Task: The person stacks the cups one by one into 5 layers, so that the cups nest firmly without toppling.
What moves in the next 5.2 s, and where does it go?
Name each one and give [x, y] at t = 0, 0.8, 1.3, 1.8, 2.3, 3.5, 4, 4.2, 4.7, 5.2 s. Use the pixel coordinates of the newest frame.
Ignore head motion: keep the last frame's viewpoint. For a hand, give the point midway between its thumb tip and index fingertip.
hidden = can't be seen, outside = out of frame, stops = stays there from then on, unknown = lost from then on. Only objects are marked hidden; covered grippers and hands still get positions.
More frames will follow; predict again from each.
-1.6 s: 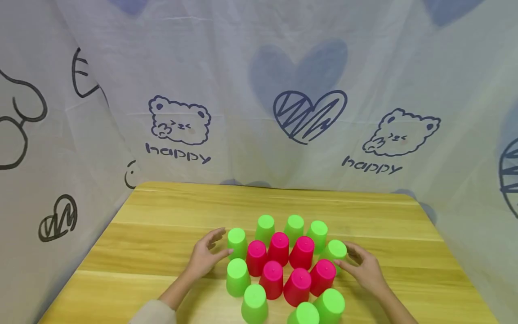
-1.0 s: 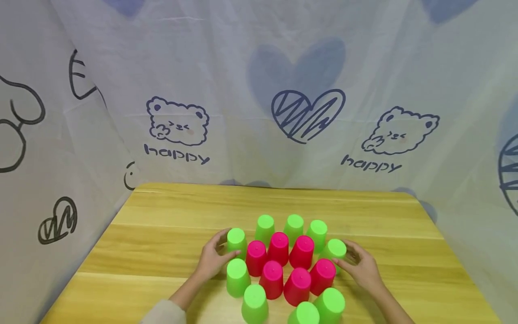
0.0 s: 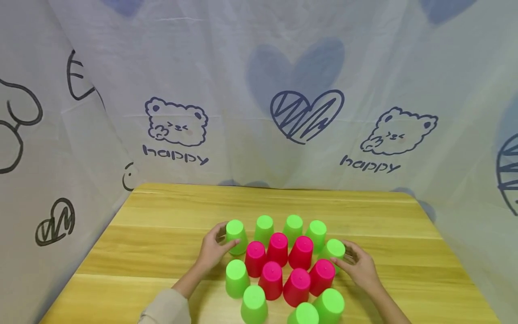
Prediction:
green plastic cup: [236, 237] [241, 225] [238, 217] [234, 212] stops
green plastic cup: [333, 252] [332, 252] [332, 252] [333, 252] [332, 252] [346, 229] [332, 217] [326, 212] [305, 203] [283, 198]
left hand: [235, 228] [239, 216] [237, 208] [233, 205] [231, 204] [214, 224] [220, 244] [225, 252] [231, 260] [235, 265]
right hand: [329, 246] [328, 245] [329, 245] [328, 245] [329, 245] [343, 218] [331, 206] [324, 202] [304, 194] [282, 190]

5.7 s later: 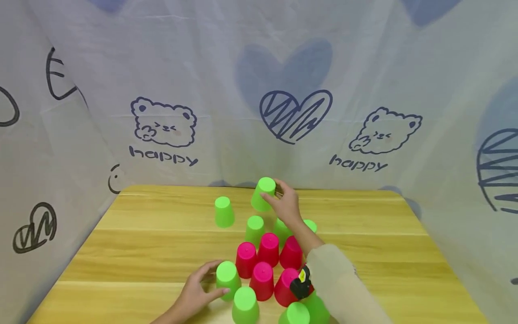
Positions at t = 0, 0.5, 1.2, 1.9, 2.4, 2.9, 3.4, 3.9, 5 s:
green plastic cup: [263, 194] [252, 198] [246, 206] [244, 212] stops
right hand: [264, 185] [253, 190] [246, 198] [245, 203] [245, 202] [246, 203] [246, 204] [247, 204] [254, 199]

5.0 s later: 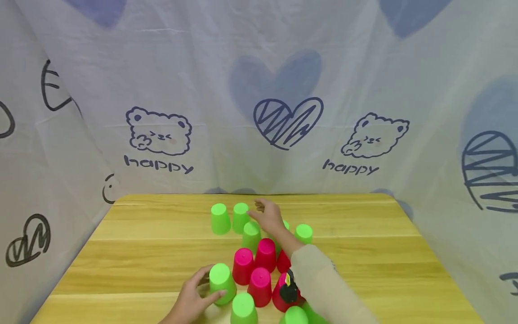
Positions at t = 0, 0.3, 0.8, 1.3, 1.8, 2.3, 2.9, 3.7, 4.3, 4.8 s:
green plastic cup: [223, 283] [217, 273] [206, 249] [211, 231] [223, 219] [238, 207] [250, 200] [260, 201] [262, 213] [266, 218]
left hand: [224, 273] [218, 263] [207, 240] [211, 224] [223, 211] [236, 199] [249, 194] [259, 194] [263, 205] [264, 209]
right hand: [249, 204] [257, 204] [272, 204] [289, 211] [298, 218] [301, 226] stops

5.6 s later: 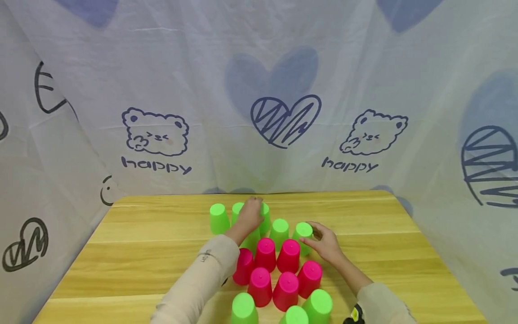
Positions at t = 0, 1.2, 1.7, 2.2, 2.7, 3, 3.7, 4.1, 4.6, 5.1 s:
green plastic cup: [303, 238] [297, 218] [292, 212] [286, 211] [282, 211] stops
left hand: [261, 206] [244, 210] [235, 226] [232, 240] [228, 255] [226, 264] [230, 279] [232, 285] [231, 290] [235, 296]
right hand: [298, 227] [295, 207] [289, 202] [283, 201] [280, 203] [279, 204] [279, 205] [278, 203] [281, 204] [281, 216]

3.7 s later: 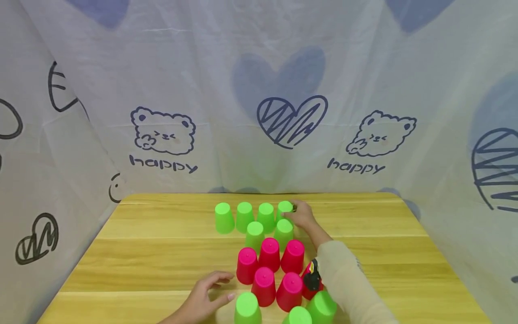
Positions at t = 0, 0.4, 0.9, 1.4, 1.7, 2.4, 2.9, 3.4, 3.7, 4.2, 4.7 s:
green plastic cup: [248, 309] [248, 309] [248, 309] [248, 309] [248, 311] [248, 310] [247, 310] [242, 309] [237, 306] [229, 300] [223, 293]
green plastic cup: [283, 233] [283, 233] [283, 233] [283, 233] [284, 233] [283, 233] [284, 233] [285, 233] [289, 231] [298, 229] [303, 225]
left hand: [234, 278] [236, 283] [235, 289] [240, 295] [244, 298] [250, 300] [248, 300] [244, 297] [238, 293] [230, 287] [224, 282]
right hand: [284, 206] [282, 203] [285, 204] [286, 216] [286, 219] [285, 223] [282, 224] [283, 223] [287, 221] [295, 219] [301, 214]

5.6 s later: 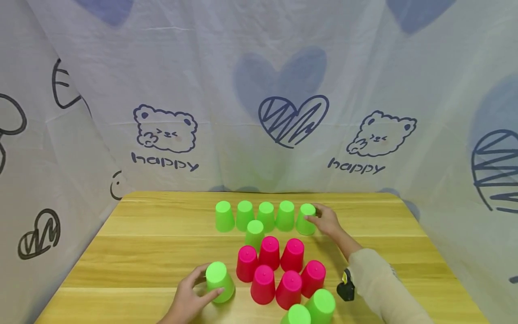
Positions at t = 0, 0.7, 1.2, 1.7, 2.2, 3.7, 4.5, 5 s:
green plastic cup: [219, 282] [219, 274] [215, 265] [216, 259] [217, 250] [218, 220] [224, 204] [228, 200]
left hand: [222, 271] [220, 263] [216, 255] [217, 250] [217, 240] [220, 212] [225, 199] [229, 194]
right hand: [304, 208] [305, 206] [307, 207] [313, 213] [319, 217] [327, 252] [330, 281] [330, 288]

